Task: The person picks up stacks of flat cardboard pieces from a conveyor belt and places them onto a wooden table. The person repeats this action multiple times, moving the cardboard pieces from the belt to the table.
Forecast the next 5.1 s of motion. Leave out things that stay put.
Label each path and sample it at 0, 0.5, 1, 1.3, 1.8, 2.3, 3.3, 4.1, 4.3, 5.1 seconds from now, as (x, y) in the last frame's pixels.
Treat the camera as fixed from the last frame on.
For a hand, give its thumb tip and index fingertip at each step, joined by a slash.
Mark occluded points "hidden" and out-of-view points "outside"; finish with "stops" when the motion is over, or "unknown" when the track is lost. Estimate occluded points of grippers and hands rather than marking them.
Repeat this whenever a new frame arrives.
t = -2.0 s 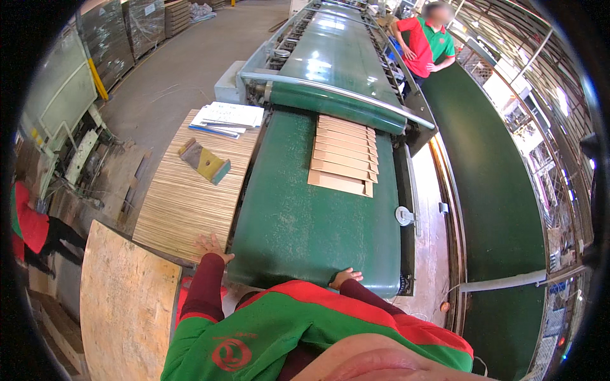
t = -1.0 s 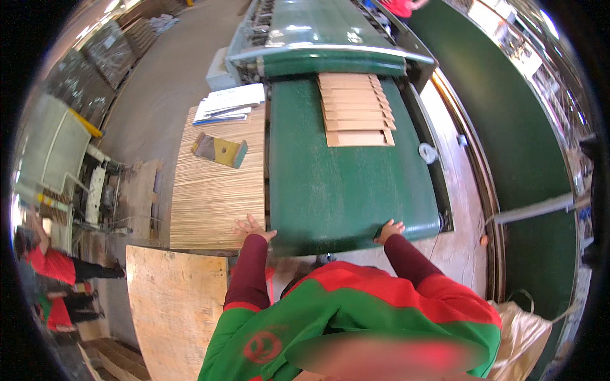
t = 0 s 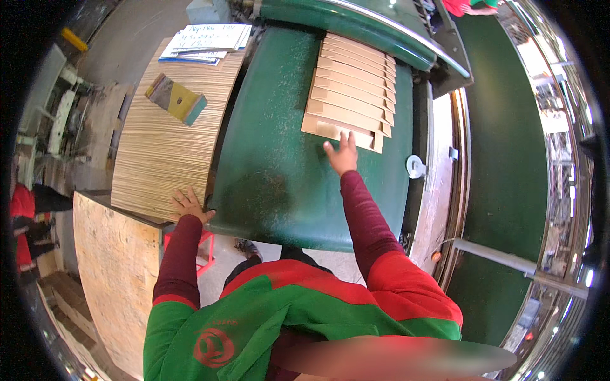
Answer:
stack of flat brown cardboard pieces: (351, 95) (349, 98) (346, 104) (344, 106) (343, 111) (342, 118) (299, 206) (335, 157) (324, 161) (196, 199)
left hand: (214, 214)/(188, 185) (208, 222)/(182, 191) (208, 226)/(182, 197) (209, 230)/(182, 200) (206, 235)/(178, 206) (209, 229)/(181, 199) (273, 272)/(279, 266) (327, 145)/(332, 147) (328, 156)/(338, 160) (148, 235)/(159, 224)
right hand: (326, 145)/(344, 132) (340, 112)/(355, 105) (345, 89)/(350, 93) (343, 77)/(353, 72) (341, 71)/(351, 59) (334, 80)/(348, 67) (299, 167)/(328, 148) (341, 121)/(352, 119) (331, 172)/(347, 121) (231, 232)/(229, 177)

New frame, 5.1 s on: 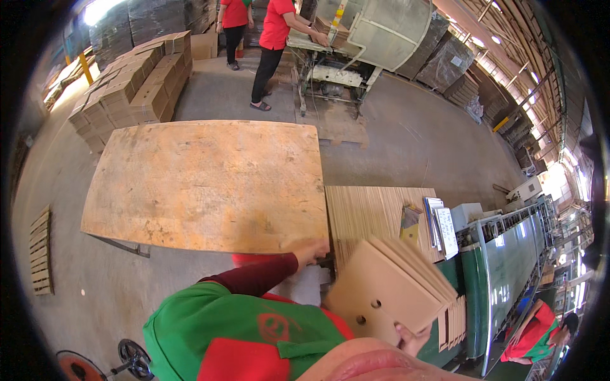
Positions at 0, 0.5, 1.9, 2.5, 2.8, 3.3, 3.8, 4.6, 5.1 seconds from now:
stack of flat brown cardboard pieces: (389, 291) (252, 178) (258, 152) (250, 152) stops
left hand: (325, 241)/(329, 246) (210, 148)/(226, 147) (203, 223)/(195, 214) (201, 221)/(194, 211) (230, 241)/(233, 229) (326, 238)/(324, 218) (325, 241)/(322, 221) unknown
right hand: (398, 327)/(421, 311) (277, 224)/(284, 196) (252, 194)/(250, 178) (258, 239)/(263, 228) (308, 288)/(317, 285) (300, 338)/(303, 338) (352, 380)/outside (352, 355)/(373, 368) (354, 352)/(377, 361)

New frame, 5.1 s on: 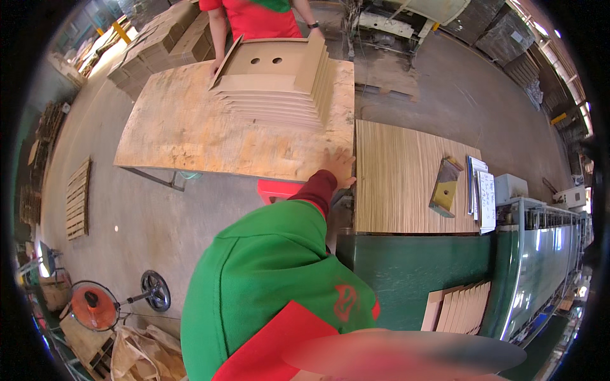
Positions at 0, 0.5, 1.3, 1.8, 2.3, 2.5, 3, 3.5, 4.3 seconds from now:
left hand: (353, 180)/(352, 158) (356, 181)/(354, 158) (358, 188)/(359, 167) (324, 183)/(333, 168) (323, 184)/(331, 170) (323, 186)/(331, 170) (312, 173)/(322, 155) (320, 166)/(315, 136) (302, 153)/(300, 129)
right hand: (362, 313)/(383, 329) (360, 303)/(382, 316) unknown

